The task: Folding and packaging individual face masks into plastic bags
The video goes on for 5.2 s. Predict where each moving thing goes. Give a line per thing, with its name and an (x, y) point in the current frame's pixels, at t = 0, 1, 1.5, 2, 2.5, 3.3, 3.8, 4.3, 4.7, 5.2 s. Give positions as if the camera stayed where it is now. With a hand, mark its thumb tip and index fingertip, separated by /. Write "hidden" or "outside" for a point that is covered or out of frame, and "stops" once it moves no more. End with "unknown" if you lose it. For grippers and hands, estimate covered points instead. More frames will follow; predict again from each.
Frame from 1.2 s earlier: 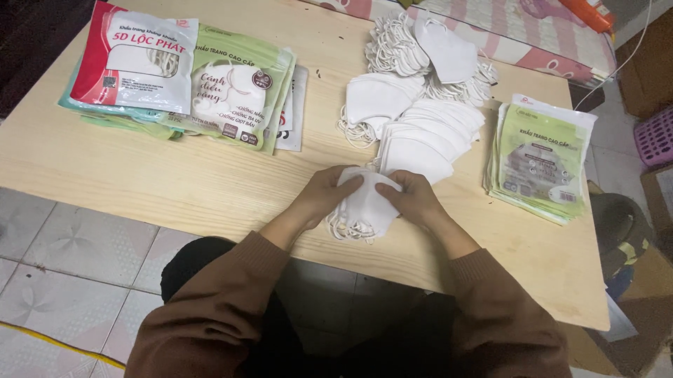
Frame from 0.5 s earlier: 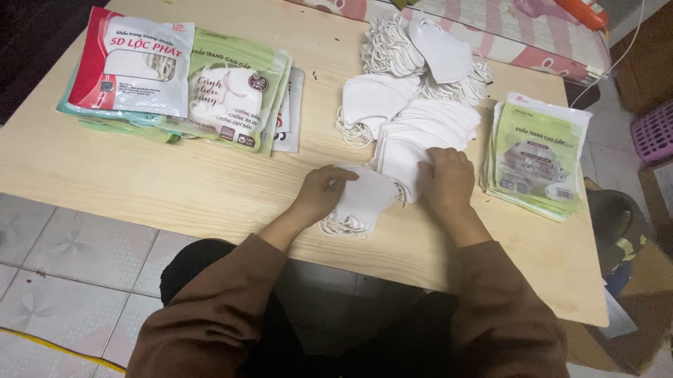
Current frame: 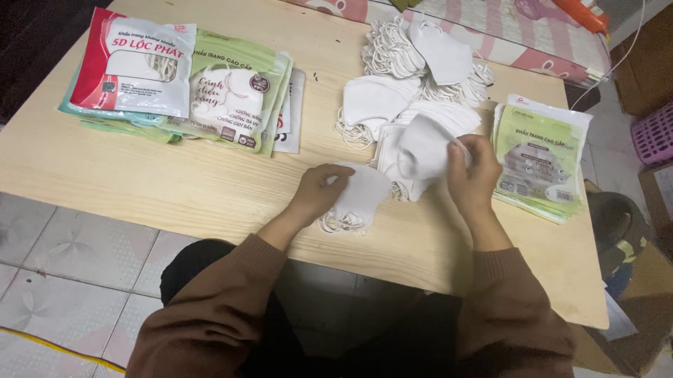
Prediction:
stack of white face masks: (355, 197) (359, 208) stops
white folded face mask: (426, 149) (369, 198) (367, 198) (363, 195) hidden hidden hidden hidden hidden hidden
white folded face mask: hidden (406, 160) (409, 160) (413, 153) (367, 196) (367, 197) hidden hidden hidden hidden
white folded face mask: hidden hidden hidden hidden (408, 153) (408, 155) (384, 187) (366, 194) (365, 196) hidden
white folded face mask: hidden hidden hidden hidden hidden hidden (401, 152) (401, 152) (399, 161) (377, 188)
right hand: (455, 145)/(459, 142) (421, 170)/(435, 148) (433, 161)/(437, 152) (449, 143)/(453, 137) (390, 174)/(388, 170) (435, 153)/(439, 150) (404, 175)/(405, 165) (412, 165)/(414, 156) (418, 167)/(422, 157) (385, 185)/(389, 169)

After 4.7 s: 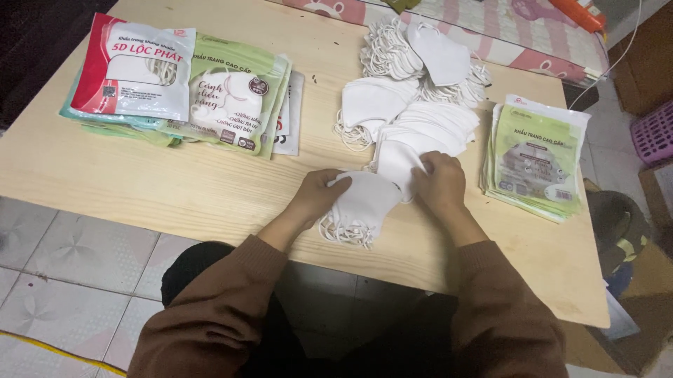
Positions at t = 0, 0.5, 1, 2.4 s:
stack of white face masks: (357, 211) (356, 211) (355, 199) (378, 185)
white folded face mask: (401, 163) (379, 190) hidden hidden
left hand: (355, 182)/(358, 179) (341, 171)/(345, 177) (344, 181)/(344, 168) (356, 176)/(358, 152)
right hand: (419, 169)/(423, 159) (387, 187)/(390, 171) (384, 223)/(370, 181) (369, 204)/(389, 172)

